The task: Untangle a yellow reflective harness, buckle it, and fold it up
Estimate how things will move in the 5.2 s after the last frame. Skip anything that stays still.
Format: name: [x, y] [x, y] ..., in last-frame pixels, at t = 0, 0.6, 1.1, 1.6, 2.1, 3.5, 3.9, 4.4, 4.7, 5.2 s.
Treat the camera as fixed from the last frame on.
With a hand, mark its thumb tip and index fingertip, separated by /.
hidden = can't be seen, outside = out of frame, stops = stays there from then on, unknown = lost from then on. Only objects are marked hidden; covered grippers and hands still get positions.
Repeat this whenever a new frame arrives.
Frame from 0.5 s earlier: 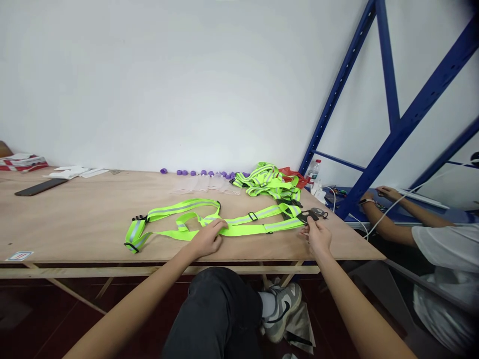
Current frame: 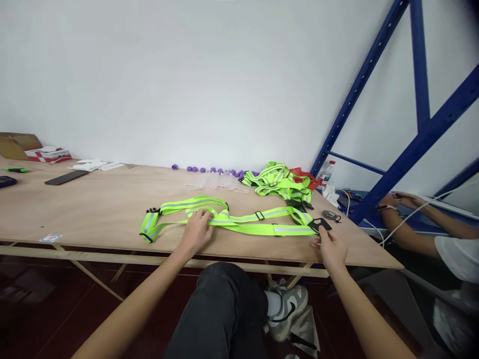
left hand: [207, 224]/[213, 219] [214, 237]/[216, 234] [223, 239]/[224, 240] [226, 243]/[223, 242] [225, 241]/[219, 245] [220, 207]/[233, 203] [215, 203]/[214, 205] [212, 205]/[211, 204] [219, 211]/[221, 211] [210, 196]/[207, 202]
right hand: [317, 224]/[318, 233] [303, 239]/[299, 233] [263, 226]/[259, 222] [224, 203]/[226, 201] [228, 181]/[231, 178] [233, 234]/[237, 234] [243, 235]/[236, 226] [244, 219]/[243, 232] [222, 211]/[228, 216] [230, 216]/[239, 216]

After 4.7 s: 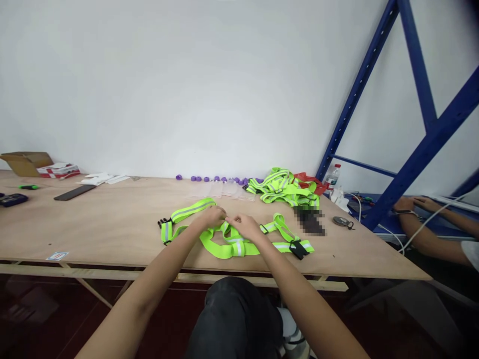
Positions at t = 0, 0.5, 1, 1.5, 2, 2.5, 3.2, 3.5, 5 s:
yellow reflective harness: [231, 235] [232, 225] [231, 229] [237, 216] [235, 225] [238, 229] [243, 237] [245, 240] [234, 233]
left hand: [225, 221]/[227, 221] [215, 206]/[213, 212] [227, 198]/[220, 200] [222, 208]/[214, 205] [240, 206]/[238, 228] unknown
right hand: [229, 221]/[235, 226] [237, 226]/[247, 226] [229, 221]/[228, 218] [247, 215]/[247, 210] [236, 226]/[231, 209] [248, 229]/[243, 202] [252, 227]/[248, 227] [251, 224]/[247, 226] [242, 218]/[243, 201]

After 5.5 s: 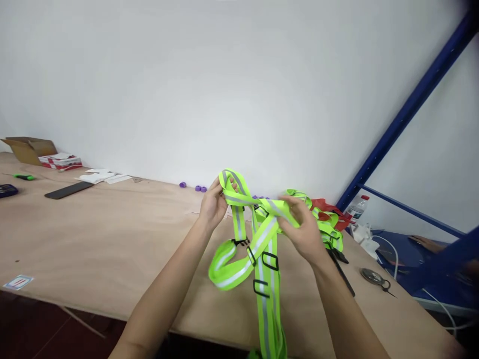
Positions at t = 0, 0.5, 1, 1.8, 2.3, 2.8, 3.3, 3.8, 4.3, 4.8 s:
yellow reflective harness: [258, 244] [248, 198] [242, 210] [232, 204] [238, 198] [254, 215] [264, 208] [264, 212] [239, 201] [253, 229]
left hand: [227, 183]/[229, 175] [230, 174]/[230, 168] [237, 179]/[236, 174] [231, 173]/[223, 159] [224, 170]/[221, 170] [238, 187]/[238, 194] [252, 218]/[252, 205] [246, 201]/[246, 200] [210, 162]/[207, 164] [258, 205]/[263, 179]
right hand: [278, 217]/[278, 201] [278, 185]/[287, 175] [265, 206]/[259, 196] [246, 206]/[245, 193] [264, 197]/[259, 197] [272, 190]/[271, 189] [276, 184]/[274, 170] [283, 188]/[289, 168] [272, 216]/[258, 208] [262, 200]/[269, 215]

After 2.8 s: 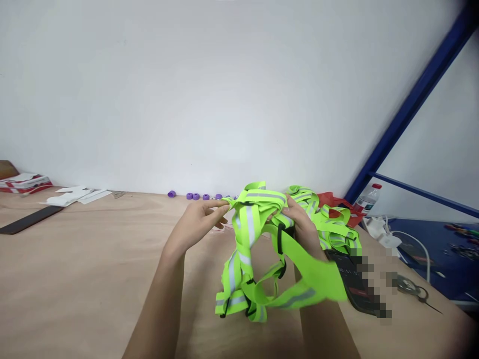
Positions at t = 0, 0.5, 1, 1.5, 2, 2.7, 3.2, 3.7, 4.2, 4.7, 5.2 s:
yellow reflective harness: [256, 244] [268, 231] [270, 240] [232, 230] [257, 292] [257, 263] [256, 264] [246, 251] [237, 249] [234, 276] [247, 281]
left hand: [230, 204]/[231, 212] [254, 247]/[252, 222] [242, 224]/[243, 219] [181, 181]/[180, 181] [261, 249]/[265, 200] [173, 185]/[171, 167] [213, 223]/[213, 189] unknown
right hand: [278, 206]/[276, 204] [283, 200]/[277, 177] [296, 208]/[299, 173] [281, 243]/[260, 232] [266, 239]/[279, 258] [367, 197]/[359, 218] [341, 193]/[324, 187] [320, 193]/[325, 171] [286, 198]/[311, 172] [259, 217]/[268, 235] [253, 233]/[253, 231]

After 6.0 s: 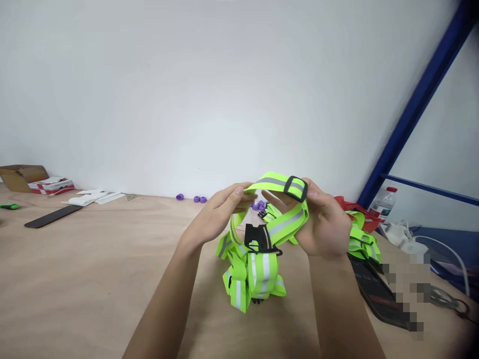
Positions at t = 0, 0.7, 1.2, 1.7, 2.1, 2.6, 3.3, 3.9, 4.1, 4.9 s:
yellow reflective harness: [258, 244] [269, 267] [270, 265] [274, 236] [278, 237] [286, 229] [282, 229] [262, 231] [264, 239] [237, 250]
left hand: [246, 185]/[255, 185] [242, 241]/[268, 226] [257, 272]/[258, 262] [237, 201]/[227, 200] [243, 229]/[242, 220] [226, 195]/[222, 185] [222, 178]/[223, 175] [216, 178]/[213, 166] [209, 182]/[205, 170] [201, 185]/[202, 179]
right hand: [304, 187]/[299, 196] [327, 183]/[315, 185] [330, 182]/[331, 182] [369, 192]/[381, 188] [396, 196]/[415, 190] [405, 196]/[413, 187] [426, 188]/[411, 193] [445, 182]/[408, 182] [455, 184]/[429, 186] [342, 185]/[353, 189]

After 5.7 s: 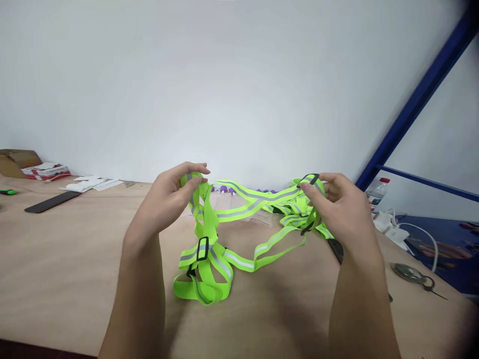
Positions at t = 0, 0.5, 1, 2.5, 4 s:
yellow reflective harness: [228, 231] [232, 244] [238, 254] [261, 238] [246, 236]
left hand: [204, 176]/[209, 174] [215, 172]/[220, 169] [233, 182]/[236, 179] [218, 174]/[213, 177] [245, 183]/[237, 191]
right hand: [300, 184]/[310, 181] [280, 216]/[294, 223] [265, 211]/[275, 220] [321, 173]/[311, 174] [265, 189]/[270, 170]

